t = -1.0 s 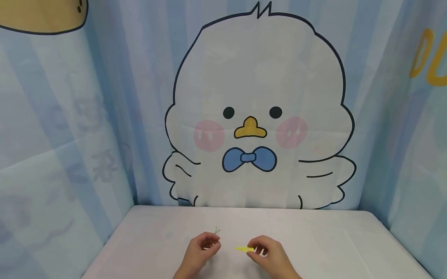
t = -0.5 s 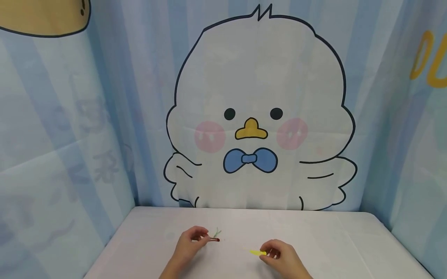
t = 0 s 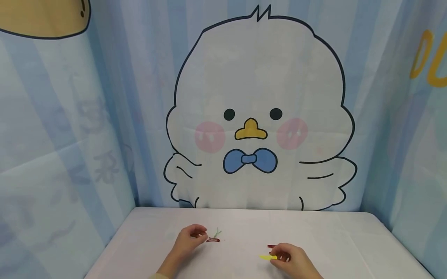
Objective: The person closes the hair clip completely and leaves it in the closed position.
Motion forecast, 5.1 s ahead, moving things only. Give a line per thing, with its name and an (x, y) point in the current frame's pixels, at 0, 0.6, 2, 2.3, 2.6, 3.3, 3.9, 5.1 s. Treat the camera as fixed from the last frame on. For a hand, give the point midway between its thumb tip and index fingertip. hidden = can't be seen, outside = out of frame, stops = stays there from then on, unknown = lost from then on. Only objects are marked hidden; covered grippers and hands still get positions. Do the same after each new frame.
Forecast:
yellow hair clip: (268, 257) (277, 267) stops
dark red hair clip: (213, 240) (213, 240) (210, 237) (210, 235) (214, 235) (225, 243) (236, 247) (236, 251)
left hand: (209, 232) (212, 238) (207, 237) (207, 236) (211, 235) (222, 242) (232, 245) (232, 244)
right hand: (271, 256) (279, 265) (279, 260) (277, 249) (274, 245) (259, 240) (244, 246) (241, 248)

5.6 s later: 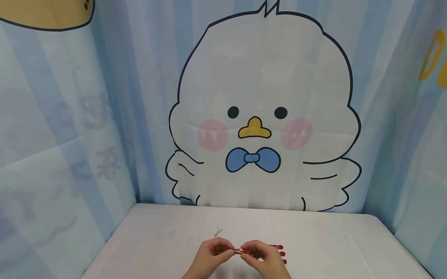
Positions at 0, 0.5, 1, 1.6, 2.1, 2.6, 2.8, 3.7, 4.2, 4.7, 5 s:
dark red hair clip: (239, 251) (240, 251) (240, 253) (240, 253) (241, 254) (250, 253) (255, 251) (280, 269) (286, 276) (285, 278) outside
left hand: (235, 246) (236, 248) (237, 251) (236, 251) (237, 252) (229, 243) (224, 240) (214, 227) (216, 224) (219, 224) (220, 226)
right hand: (242, 249) (242, 249) (243, 251) (242, 252) (244, 253) (253, 251) (259, 250) (281, 266) (286, 272) unknown

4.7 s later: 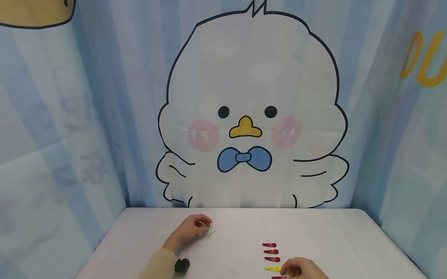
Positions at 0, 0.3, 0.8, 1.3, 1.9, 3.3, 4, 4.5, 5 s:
light green hair clip: (211, 232) (211, 232) (210, 232) (210, 229) (204, 224) (220, 230) (231, 236) stops
left hand: (212, 225) (214, 227) (212, 230) (209, 226) (204, 221) (218, 228) (227, 233) stops

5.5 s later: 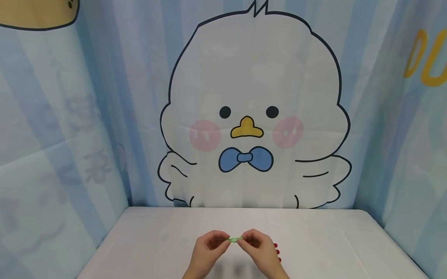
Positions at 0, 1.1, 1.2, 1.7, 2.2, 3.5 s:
light green hair clip: (235, 239) (232, 241) (232, 242) (234, 246) (244, 243) (269, 236)
left hand: (231, 236) (229, 239) (229, 239) (229, 241) (224, 246) (206, 246)
right hand: (240, 237) (237, 240) (237, 240) (236, 245) (247, 242) (272, 234)

